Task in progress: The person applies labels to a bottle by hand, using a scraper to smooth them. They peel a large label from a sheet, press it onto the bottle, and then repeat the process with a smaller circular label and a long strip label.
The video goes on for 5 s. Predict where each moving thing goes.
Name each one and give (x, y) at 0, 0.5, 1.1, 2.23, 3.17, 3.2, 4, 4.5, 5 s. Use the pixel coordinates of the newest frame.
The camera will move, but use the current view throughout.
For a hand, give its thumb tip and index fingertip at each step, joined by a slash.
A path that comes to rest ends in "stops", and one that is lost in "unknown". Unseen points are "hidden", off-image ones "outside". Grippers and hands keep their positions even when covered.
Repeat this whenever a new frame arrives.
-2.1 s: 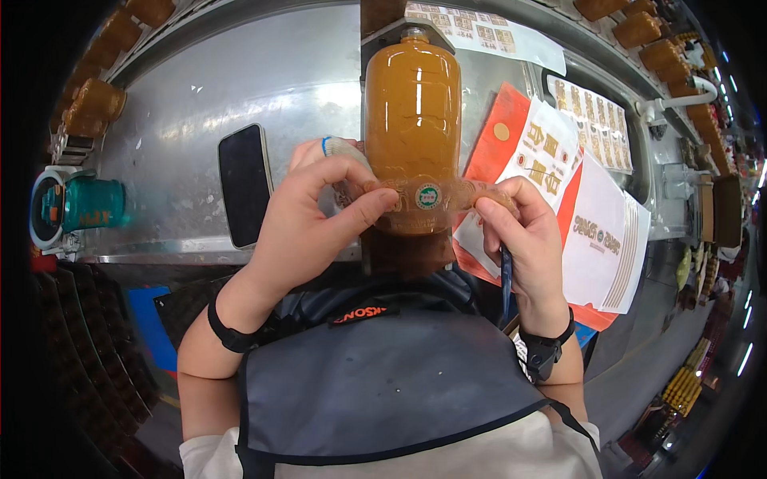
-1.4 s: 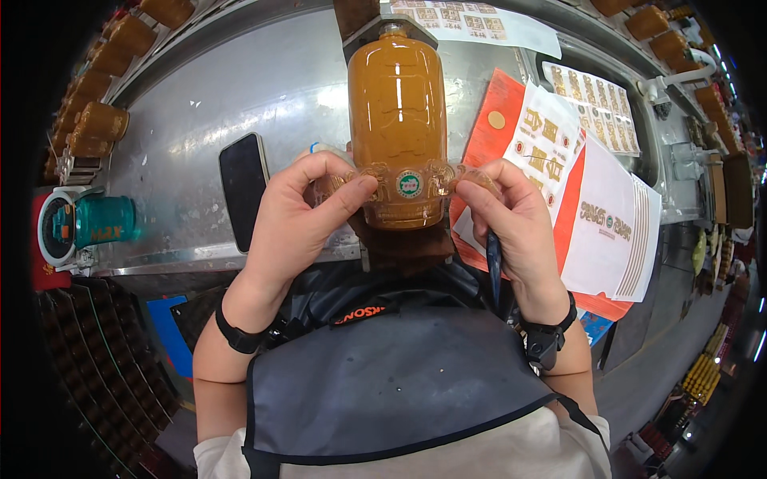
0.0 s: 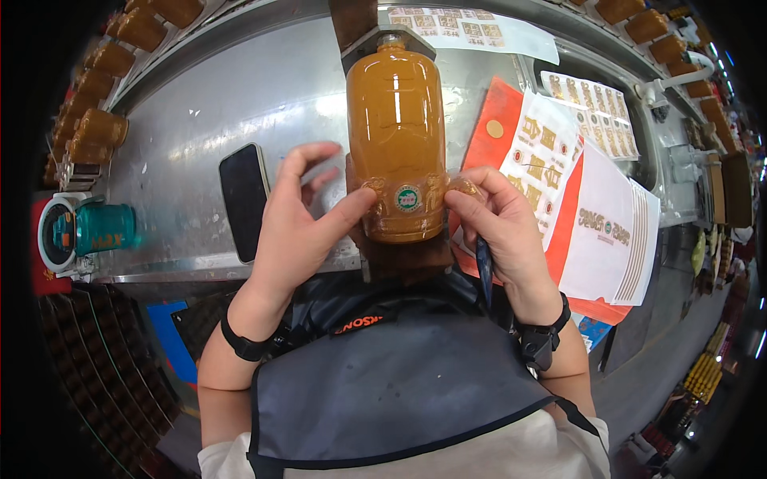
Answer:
long strip label with green circle: (407, 199) (389, 199) (377, 195) (359, 196) (367, 189) (366, 190) (382, 204) (406, 191) (429, 193)
blue scraper: (484, 266) (485, 264) (480, 266) (505, 212) (476, 181) (482, 177) (450, 166) (443, 155) (507, 221)
left hand: (366, 193)/(346, 166) (406, 226)/(345, 112) (403, 194)/(350, 113) (379, 194)/(352, 123) (368, 189)/(355, 131) (367, 190)/(355, 131) (399, 240)/(359, 119) (390, 225)/(348, 121) (391, 221)/(342, 123)
right hand: (451, 195)/(453, 191) (446, 194)/(448, 192) (441, 190)/(445, 190) (531, 155)/(495, 169) (472, 172)/(470, 164) (471, 172)/(470, 162) (477, 173)/(478, 155) (478, 171)/(471, 152) (507, 231)/(511, 207)

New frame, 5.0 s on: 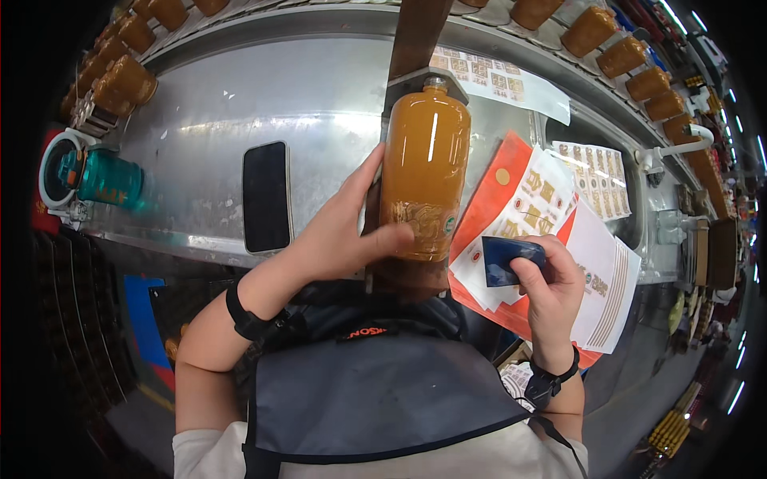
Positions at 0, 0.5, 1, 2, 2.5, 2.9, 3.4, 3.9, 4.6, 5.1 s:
long strip label with green circle: (447, 224) (446, 224) (433, 219) (430, 216) (423, 213) (428, 213) (429, 212) (431, 209) (432, 212) (443, 213)
blue scraper: (509, 259) (517, 256) (508, 248) (500, 236) (492, 192) (400, 260) (501, 223) (418, 225) (398, 253) (525, 132)
left hand: (410, 242)/(382, 146) (402, 219)/(388, 151) (407, 255)/(383, 143) (412, 224)/(382, 144) (418, 266)/(383, 140) (415, 246)/(383, 139) (421, 257)/(384, 137) (426, 255)/(381, 133) (421, 250)/(385, 131) (412, 259)/(405, 144)
right hand: (509, 267)/(514, 247) (525, 256)/(528, 239) (514, 253)/(517, 235) (501, 237)/(505, 216) (475, 217)/(470, 186) (439, 280)/(407, 245) (492, 239)/(497, 203) (447, 256)/(433, 229) (437, 260)/(413, 243) (503, 174)/(503, 152)

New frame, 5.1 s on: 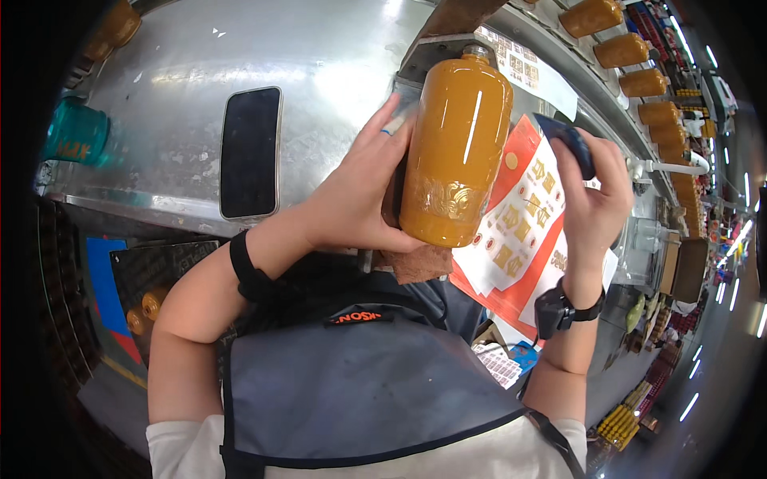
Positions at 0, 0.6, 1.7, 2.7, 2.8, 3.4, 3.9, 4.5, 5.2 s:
long strip label with green circle: (458, 200) (463, 205) (450, 201) (442, 201) (441, 202) (411, 194) (457, 204) (453, 206) (445, 208)
blue scraper: (566, 143) (519, 176) (456, 242) (508, 201) (513, 204) (486, 219) (486, 213) (486, 204) (491, 173)
left hand: (415, 241)/(430, 119) (407, 233)/(413, 110) (407, 233)/(408, 108) (400, 226)/(417, 111) (400, 226)/(420, 112) (395, 225)/(429, 133) (404, 220)/(421, 107) (395, 230)/(404, 109) (392, 233)/(404, 109)
right hand: (532, 176)/(539, 156) (503, 215)/(493, 192) (467, 241)/(455, 218) (494, 202)/(509, 191) (500, 202)/(513, 196) (483, 223)/(491, 205) (521, 192)/(523, 166) (476, 222)/(466, 201) (484, 193)/(476, 167)

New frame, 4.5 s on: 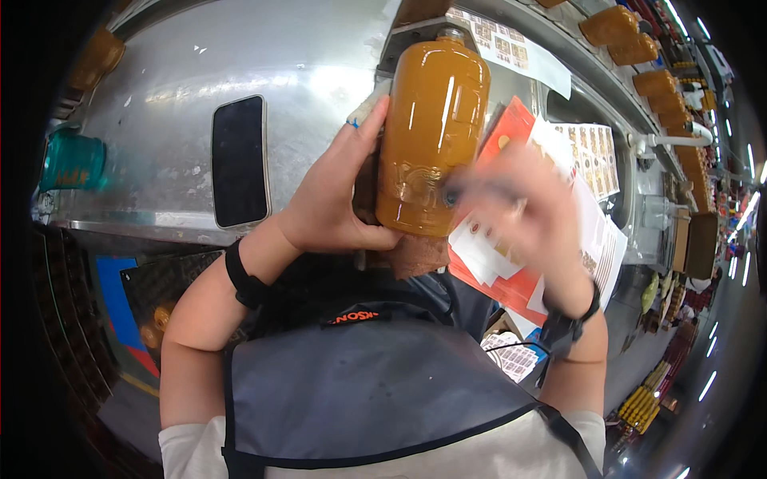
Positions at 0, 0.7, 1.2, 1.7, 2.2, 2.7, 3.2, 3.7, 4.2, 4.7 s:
long strip label with green circle: (448, 194) (440, 197) (431, 192) (425, 187) (427, 186) (435, 192) (418, 190) (420, 194) (436, 197) (440, 194)
blue scraper: (479, 188) (482, 155) (517, 237) (518, 208) (444, 204) (435, 222) (557, 132) (574, 186) (584, 160) (569, 147)
large label with gold characters: (545, 162) (545, 162) (545, 162) (545, 162) (545, 162) (545, 162) (541, 155) (537, 150) (561, 135) (476, 151)
left hand: (391, 224)/(387, 99) (389, 227)/(388, 99) (410, 235)/(393, 104) (437, 195)/(390, 90) (422, 230)/(392, 84) (429, 234)/(392, 88) (419, 239)/(368, 91) (416, 241)/(373, 97) (419, 238)/(395, 94) (448, 198)/(394, 60)
right hand: (471, 208)/(458, 187) (477, 177)/(465, 150) (504, 253)/(517, 224) (510, 221)/(528, 190) (472, 235)/(463, 200) (466, 245)/(456, 214) (558, 133)/(558, 115) (556, 154)/(573, 148) (581, 125)/(579, 124) (508, 106)/(506, 96)

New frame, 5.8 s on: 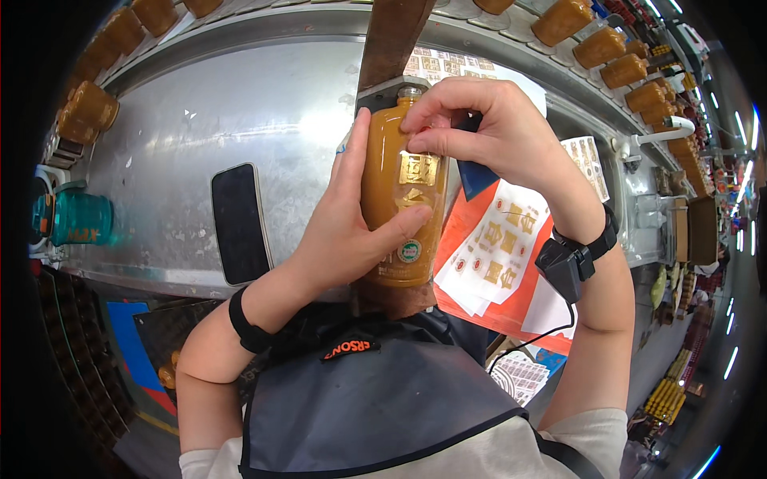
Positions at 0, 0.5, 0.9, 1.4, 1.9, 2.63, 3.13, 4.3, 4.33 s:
blue scraper: (475, 171) (471, 174) (484, 208) (470, 216) (472, 215) (468, 200) (466, 199) (454, 118) (483, 107)
left hand: (421, 214)/(361, 121) (419, 215)/(360, 120) (404, 158)/(375, 106) (402, 155)/(379, 110) (402, 152)/(381, 107) (405, 135)/(391, 108) stops
right hand: (418, 147)/(419, 132) (418, 143)/(409, 116) (444, 153)/(440, 117) (427, 165)/(430, 118) (430, 165)/(431, 116) (425, 143)/(423, 117) (422, 142)/(420, 114) (456, 123)/(457, 106) (470, 116)/(470, 102)

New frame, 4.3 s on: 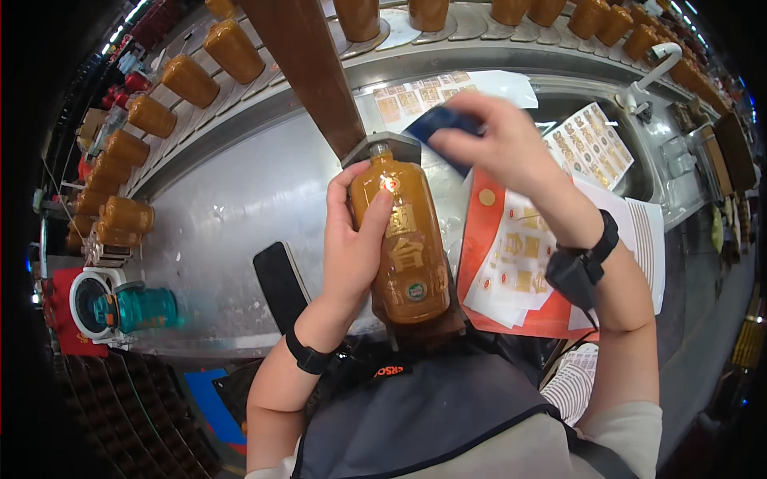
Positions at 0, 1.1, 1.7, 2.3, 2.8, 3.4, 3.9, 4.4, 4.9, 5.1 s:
long strip label with green circle: (415, 291) (413, 290) (416, 290) (425, 285) (423, 288) (423, 290) (426, 281) stops
blue scraper: (445, 135) (474, 285) (444, 201) (480, 209) (468, 285) (468, 281) (473, 277) stops
large label with gold characters: (403, 226) (396, 222) (402, 224) (413, 220) (411, 217) (410, 224) (413, 215) stops
left hand: (383, 193)/(369, 168) (396, 250)/(361, 194) (410, 263)/(356, 195) (422, 286)/(359, 203) (410, 261)/(360, 202) (404, 256)/(359, 203) (388, 241)/(361, 198) (407, 252)/(366, 198) stops
right hand: (434, 150)/(433, 134) (426, 253)/(440, 230) (445, 203)/(435, 171) (460, 166)/(451, 179) (422, 254)/(433, 198) (426, 243)/(431, 203) (425, 241)/(433, 198) stops

